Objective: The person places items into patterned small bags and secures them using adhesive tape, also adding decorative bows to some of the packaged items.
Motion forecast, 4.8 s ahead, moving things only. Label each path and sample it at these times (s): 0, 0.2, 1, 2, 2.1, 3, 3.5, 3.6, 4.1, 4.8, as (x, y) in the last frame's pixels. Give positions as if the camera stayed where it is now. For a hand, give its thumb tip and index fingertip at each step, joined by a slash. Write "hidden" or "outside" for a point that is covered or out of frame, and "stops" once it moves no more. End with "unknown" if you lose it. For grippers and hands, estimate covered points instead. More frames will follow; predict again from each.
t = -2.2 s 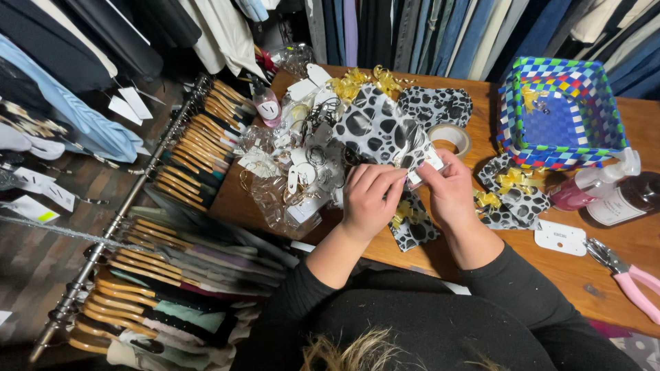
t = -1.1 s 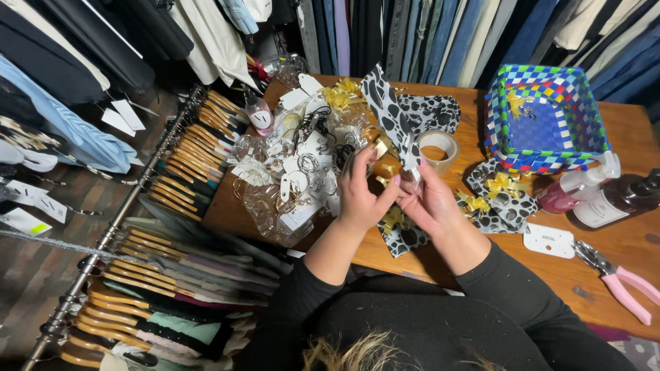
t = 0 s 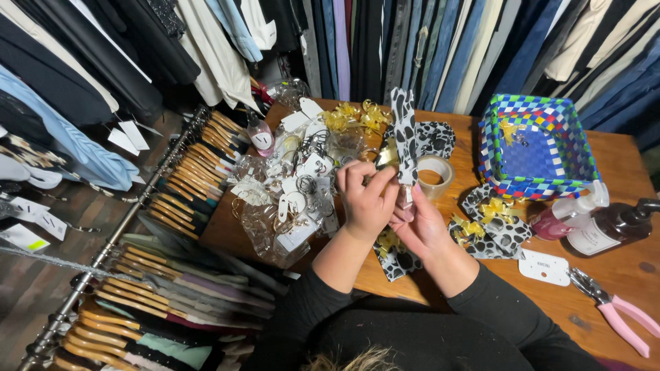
cow-print gift bag with gold bow: (403, 136) (406, 142) (444, 144) (419, 159) (406, 169) (396, 170) (386, 158) (393, 153) (382, 171) (374, 162)
clear jewelry packet with white card: (406, 196) (410, 196) (419, 196) (419, 218) (415, 222) (427, 223) (426, 213) (425, 213) (419, 197) (414, 193)
left hand: (391, 172)/(394, 173) (396, 178)/(396, 183) (400, 170)/(402, 172) (402, 191)/(407, 195) (399, 191)/(406, 197) (412, 209)/(413, 218) (405, 202)/(408, 210) (395, 198)/(398, 205) (402, 203)/(401, 204) (401, 204)/(406, 199)
right hand: (415, 185)/(409, 202) (418, 181)/(415, 193) (424, 196)/(421, 208) (412, 207)/(410, 226) (422, 212)/(414, 223) (413, 222)/(439, 237) (426, 212)/(429, 222) (429, 210)/(431, 223) (408, 196)/(425, 203) (408, 194)/(417, 193)

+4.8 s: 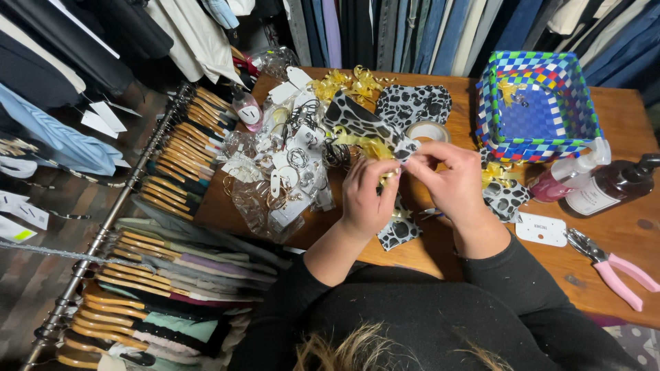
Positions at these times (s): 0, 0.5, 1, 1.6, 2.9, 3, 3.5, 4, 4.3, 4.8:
cow-print gift bag with gold bow: (365, 128) (385, 163) (404, 180) (499, 184) (585, 49) (613, 41) (596, 28) (570, 61) outside outside
cow-print gift bag with gold bow: (501, 183) (501, 183) (501, 183) (501, 183) (589, 239) (591, 245) (602, 259) (594, 248) (592, 222) (544, 83)
left hand: (394, 170)/(399, 164) (383, 159)/(381, 149) (397, 176)/(408, 161) (465, 187)/(455, 182) (563, 20)/(572, 18) (565, 18)/(575, 17) (555, 18)/(562, 16) (540, 53)/(546, 54) (657, 113)/(651, 114) (578, 46)/(590, 50)
right hand: (402, 159)/(411, 158) (398, 159)/(398, 162) (406, 177)/(411, 178) (495, 185)/(516, 191) (633, 241)/(650, 233) (634, 249)/(650, 240) (646, 267)/outside (641, 250)/(654, 243) (653, 212)/outside (643, 218)/outside

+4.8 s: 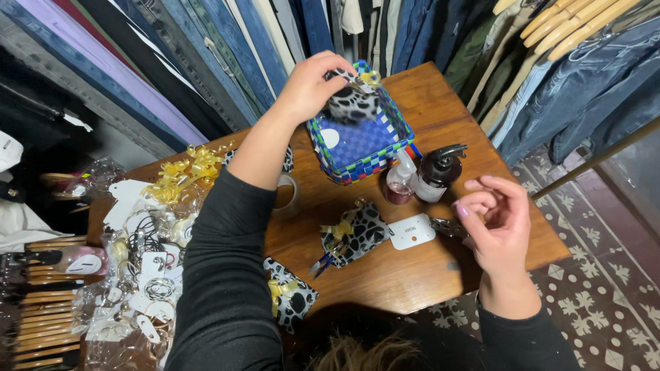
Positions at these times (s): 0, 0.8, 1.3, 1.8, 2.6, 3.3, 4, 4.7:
cow-print gift bag with gold bow: (355, 234) (355, 234) (355, 234) (360, 211) (343, 100) (338, 121) stops
cow-print gift bag with gold bow: (289, 294) (289, 294) (289, 294) (289, 294) (289, 294) (289, 294) (282, 296) (242, 296)
blue thread snips: (321, 265) (321, 265) (321, 265) (321, 265) (321, 265) (321, 265) (328, 247) hidden
left hand: (344, 76)/(356, 75) (338, 82)/(352, 75) (327, 182)/(335, 174) (314, 263)/(312, 250) (338, 103)/(330, 88) (306, 132)/(305, 128) (283, 303)/(257, 271) (260, 310)/(232, 278)
right hand: (460, 208)/(485, 182) (482, 222)/(492, 205) (371, 246)/(365, 221) (377, 210)/(372, 204) (360, 268)/(358, 264) (363, 260)/(364, 259) (338, 260)/(334, 240) (258, 283)/(252, 274)

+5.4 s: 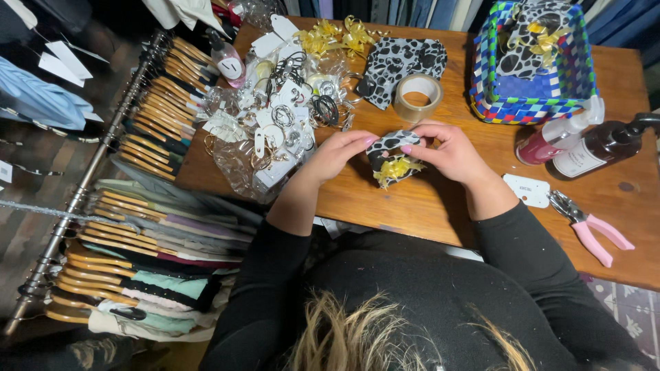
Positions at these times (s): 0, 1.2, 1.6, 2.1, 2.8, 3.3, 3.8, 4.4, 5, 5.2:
cow-print gift bag with gold bow: (395, 158) (359, 156) (348, 155) (358, 144) (370, 148) (367, 150) (369, 152) (380, 150) (372, 142) (371, 138)
clear jewelry packet with white card: hidden hidden hidden hidden (287, 148) (287, 148) (302, 148) (407, 145) (369, 156) (362, 156)
left hand: (371, 140)/(382, 141) (341, 165)/(328, 146) (345, 146)/(337, 140) (354, 143)/(344, 140) (355, 149)/(353, 156) (349, 153)/(331, 140) (293, 143)/(291, 132) (389, 172)/(382, 130) (360, 162)/(365, 124) (357, 153)/(358, 123)
right hand: (404, 152)/(407, 148) (357, 144)/(364, 146) (362, 153)/(360, 149) (352, 162)/(356, 122) (378, 139)/(372, 132) (380, 152)/(366, 129) (377, 155)/(376, 131) (425, 152)/(429, 139) (388, 168)/(395, 170) (383, 172)/(390, 174)

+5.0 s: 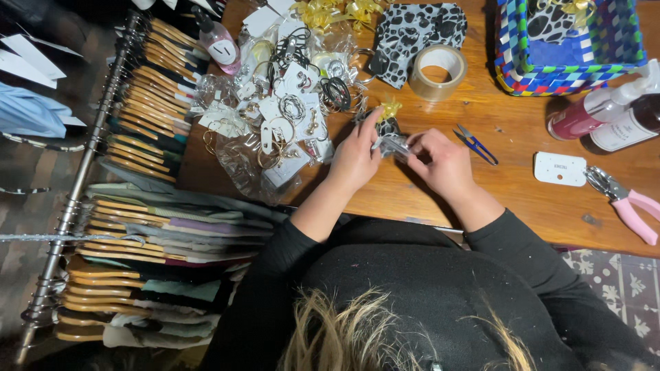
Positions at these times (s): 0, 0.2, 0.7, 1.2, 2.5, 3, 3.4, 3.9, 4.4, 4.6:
cow-print gift bag with gold bow: (386, 126) (384, 122) (379, 118) (382, 125) (392, 118) (399, 127) (400, 138) (438, 148) (473, 175) (492, 183)
clear jewelry packet with white card: (395, 147) (386, 147) (393, 137) (393, 136) (410, 144) hidden hidden hidden hidden hidden
left hand: (375, 149)/(380, 107) (370, 139)/(371, 107) (387, 146)/(397, 124) (388, 146)/(384, 116) (404, 153)/(414, 140) (402, 148)/(409, 145) (399, 135)/(403, 128) (424, 137)/(432, 128) (481, 150)/(471, 147) (480, 151)/(466, 159)
right hand: (407, 154)/(415, 156) (401, 159)/(409, 161) (401, 150)/(412, 152) (396, 150)/(405, 148) (407, 149)/(417, 155) (401, 154)/(406, 151) (410, 146)/(402, 141) (453, 154)/(450, 148) (485, 137)/(479, 134) (492, 144)/(493, 131)

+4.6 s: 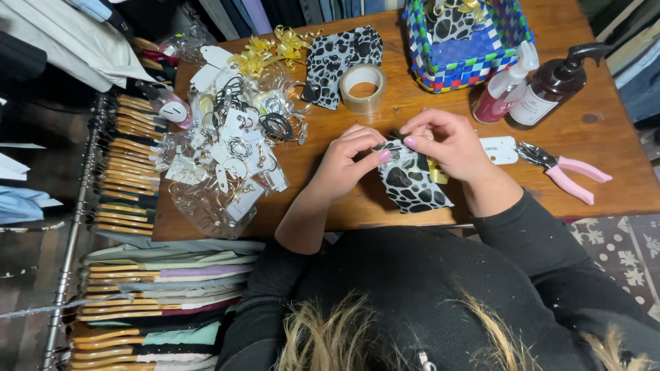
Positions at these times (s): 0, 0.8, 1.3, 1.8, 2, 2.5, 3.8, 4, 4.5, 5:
cow-print gift bag with gold bow: (411, 177) (413, 156) (407, 136) (412, 123) (409, 135) (407, 160) (409, 138) (413, 141) (422, 143) (421, 151)
left hand: (389, 152)/(382, 162) (414, 144)/(389, 151) (394, 114)/(396, 113) (410, 136)/(402, 107) (396, 139)/(402, 120) (403, 159)/(427, 143) (394, 128)/(396, 130) (397, 122)/(395, 124) (412, 124)/(405, 127) (429, 131)/(423, 127)
right hand: (406, 143)/(403, 131) (435, 157)/(440, 158) (432, 146)/(441, 148) (392, 178)/(395, 166) (443, 168)/(437, 156) (423, 141)/(424, 136) (414, 147)/(410, 129) (419, 144)/(409, 128) (424, 138)/(422, 136) (419, 140)/(428, 143)

